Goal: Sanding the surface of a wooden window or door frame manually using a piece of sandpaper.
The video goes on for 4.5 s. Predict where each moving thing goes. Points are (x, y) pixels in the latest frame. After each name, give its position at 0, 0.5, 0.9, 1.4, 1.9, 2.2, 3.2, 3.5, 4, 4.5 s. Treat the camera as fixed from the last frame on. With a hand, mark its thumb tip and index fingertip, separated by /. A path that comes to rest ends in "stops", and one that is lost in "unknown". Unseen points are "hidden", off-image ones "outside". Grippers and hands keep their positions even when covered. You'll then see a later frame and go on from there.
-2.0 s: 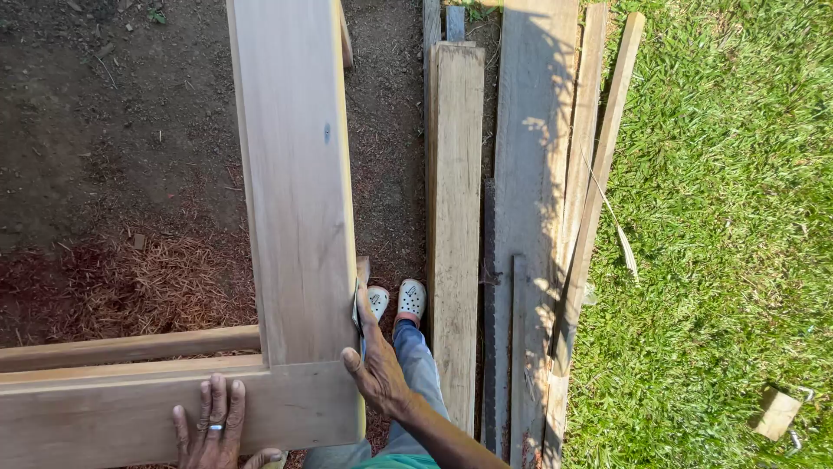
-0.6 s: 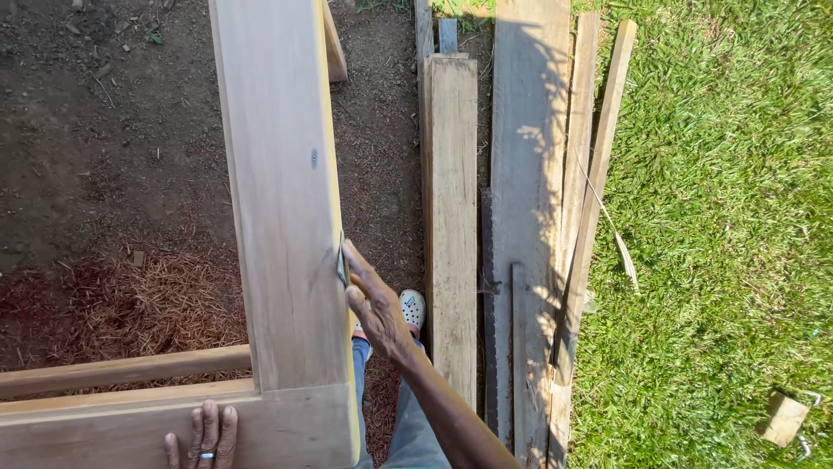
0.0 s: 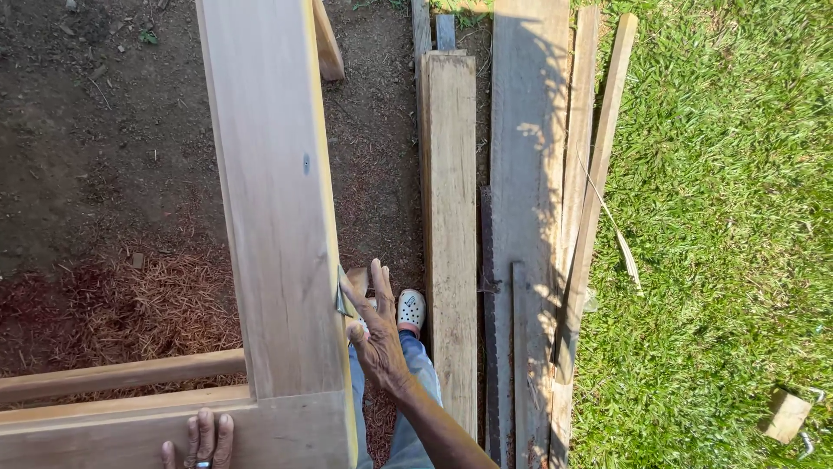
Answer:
folded blue-gray sandpaper: (344, 298) (341, 293) (305, 91) (340, 298) (313, 31) (326, 172) (360, 343) (350, 211) (347, 330) (340, 177)
left hand: (235, 453)/(222, 419) (242, 447)/(224, 417) (254, 446)/(235, 425) (261, 444)/(242, 419) (258, 453)/(238, 426) (256, 452)/(238, 422) (243, 448)/(231, 414) (246, 451)/(232, 413) (255, 451)/(237, 412) outside/(236, 418)
right hand: (350, 326)/(343, 281) (331, 346)/(351, 277) (284, 135)/(320, 78) (330, 343)/(352, 281) (309, 54)/(325, 26) (319, 209)/(342, 158) (356, 353)/(354, 329) (347, 220)/(345, 192) (346, 362)/(353, 322) (323, 188)/(342, 153)

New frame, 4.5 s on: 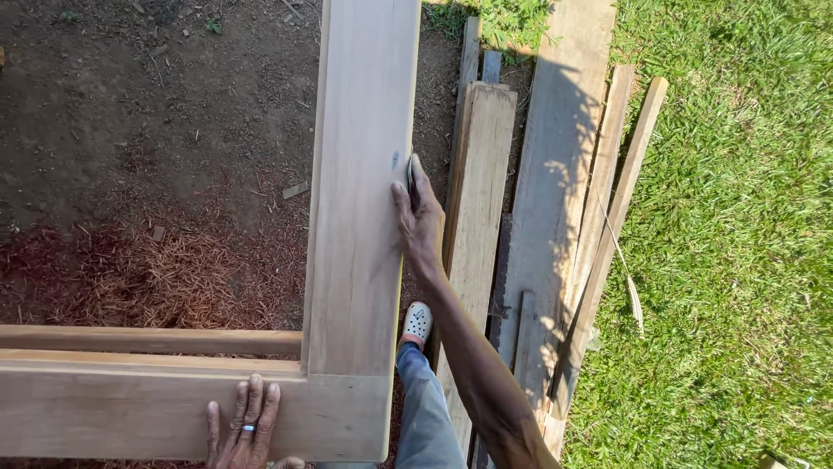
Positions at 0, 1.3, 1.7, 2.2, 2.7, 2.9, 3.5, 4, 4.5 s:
folded blue-gray sandpaper: (411, 177) (418, 222) (419, 335) (428, 258) (431, 311) (437, 223) (397, 381) (424, 198) (365, 379)
left hand: (300, 462)/(271, 393) (303, 467)/(265, 390) (289, 378)/(284, 334) (291, 392)/(307, 360) (241, 383)/(236, 349) (240, 379)/(226, 356) (237, 379)/(220, 352) stops
right hand: (396, 184)/(416, 156) (411, 228)/(407, 214) (416, 324)/(411, 316) (419, 255)/(411, 248) (421, 307)/(414, 307) (424, 217)/(418, 216) (390, 375)/(407, 362) (416, 198)/(427, 182) (370, 393)/(369, 359)

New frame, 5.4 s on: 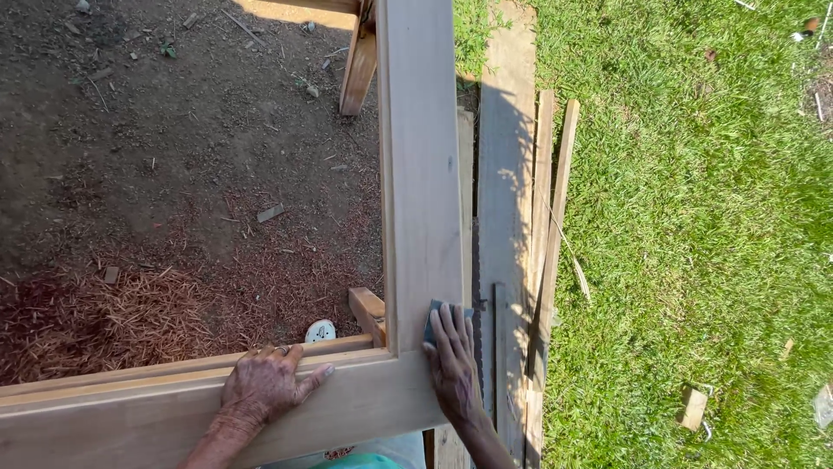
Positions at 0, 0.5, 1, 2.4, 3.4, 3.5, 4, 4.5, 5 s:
folded blue-gray sandpaper: (445, 322) (435, 192) (433, 278) (419, 250) (426, 287) (427, 234) (429, 326) (422, 218) (441, 313)
left hand: (327, 371)/(293, 360) (331, 370)/(296, 358) (328, 370)/(293, 360) (329, 372)/(294, 356) (328, 371)/(293, 357) (329, 372)/(293, 358) (325, 368)/(292, 355) (331, 364)/(297, 352) (246, 392)/(216, 352)
right hand: (428, 344)/(436, 314) (411, 217)/(426, 181) (409, 306)/(421, 269) (404, 271)/(404, 241) (380, 345)/(415, 280) (381, 283)/(419, 225) (380, 384)/(419, 319) (375, 266)/(412, 210) (394, 367)/(432, 308)

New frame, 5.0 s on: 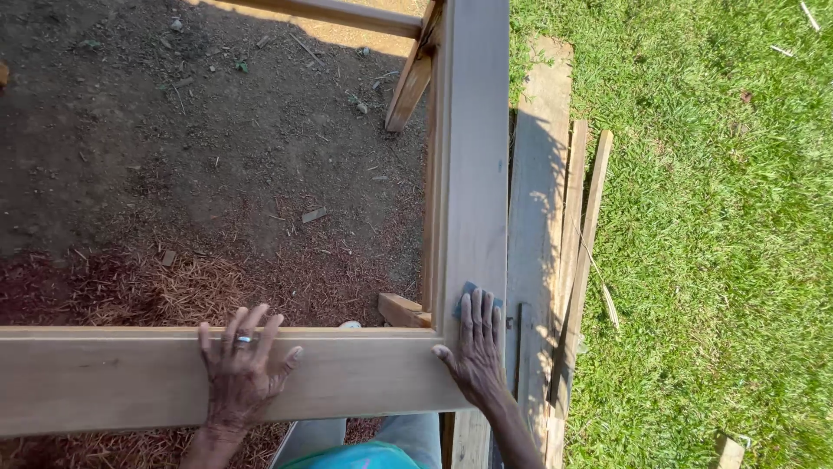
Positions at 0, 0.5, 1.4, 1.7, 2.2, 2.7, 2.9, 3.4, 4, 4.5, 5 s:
folded blue-gray sandpaper: (479, 302) (411, 364) (375, 344) (478, 340) (412, 339) (371, 347) (383, 346) (391, 355) (442, 378) (485, 371) (396, 394)
left hand: (300, 355)/(276, 318) (166, 356)/(123, 341) (146, 353)/(126, 336) (145, 350)/(124, 333) (140, 353)/(125, 338) (142, 352)/(124, 338) (141, 352)/(125, 339) (139, 349)/(123, 338) (140, 352)/(122, 341) (142, 350)/(122, 339) (143, 361)/(119, 340)
right hand: (432, 349)/(470, 297) (358, 433)/(396, 360) (327, 409)/(361, 339) (422, 370)/(469, 330) (359, 388)/(403, 331) (305, 409)/(358, 339) (330, 408)/(370, 340) (327, 416)/(378, 349) (376, 423)/(432, 372) (432, 403)/(478, 362) (349, 460)/(385, 392)

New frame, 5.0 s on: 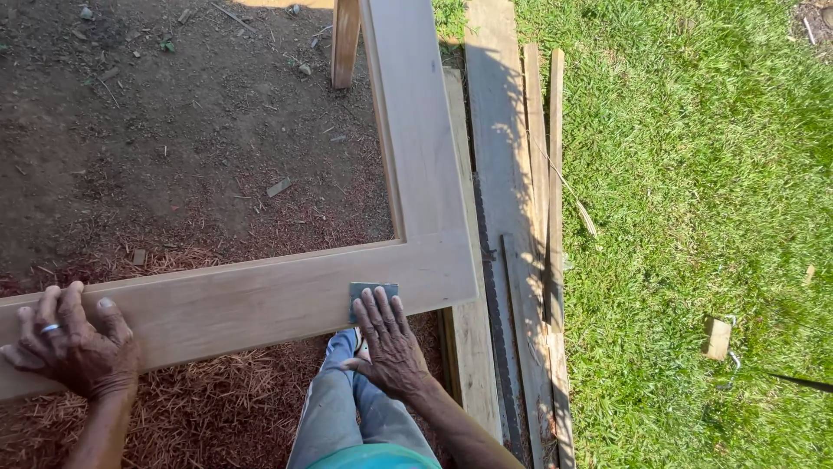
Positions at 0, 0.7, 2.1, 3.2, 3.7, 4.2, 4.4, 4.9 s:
folded blue-gray sandpaper: (374, 301) (332, 307) (429, 296) (525, 274) (481, 269) (491, 263) (479, 259) (440, 269)
left hand: (104, 297)/(77, 285) (109, 304)/(90, 299) (107, 299)/(84, 285) (101, 310)/(80, 293) (103, 304)/(84, 294) (104, 297)/(79, 284) (111, 301)/(90, 293) (111, 302)/(87, 292)
right hand: (340, 368)/(362, 300) (310, 380)/(319, 309) (389, 338)/(419, 293) (529, 281)/(530, 267) (486, 270)/(486, 257) (504, 268)/(500, 260) (509, 266)/(510, 259) (430, 298)/(436, 271)

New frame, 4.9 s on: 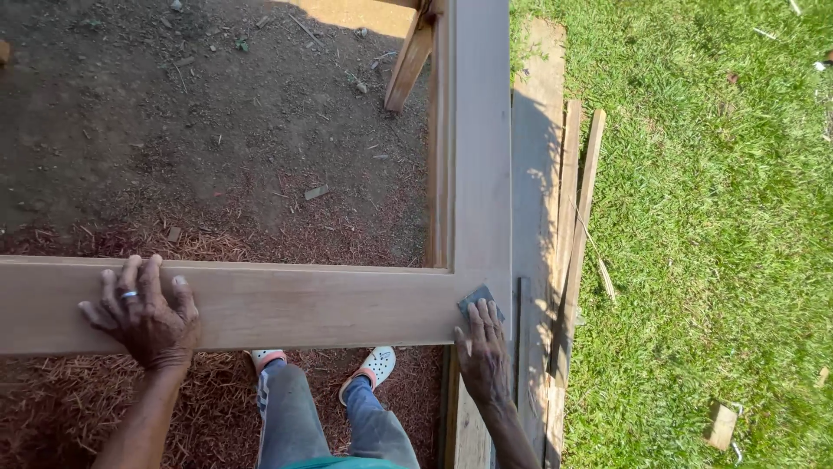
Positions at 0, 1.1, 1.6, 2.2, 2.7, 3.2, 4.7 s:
folded blue-gray sandpaper: (479, 306) (266, 310) (105, 293) (279, 301) outside (276, 312) (89, 313)
left hand: (175, 281)/(155, 268) (226, 312)/(200, 274) (161, 340)/(135, 276) (315, 360)/(292, 286) outside (301, 377)/(288, 304) (153, 381)/(120, 310)
right hand: (463, 331)/(474, 307) (304, 311)/(349, 267) (424, 278)/(464, 265) (427, 280)/(457, 272) (431, 280)/(457, 276) (432, 280)/(457, 278) (429, 281)/(450, 279)

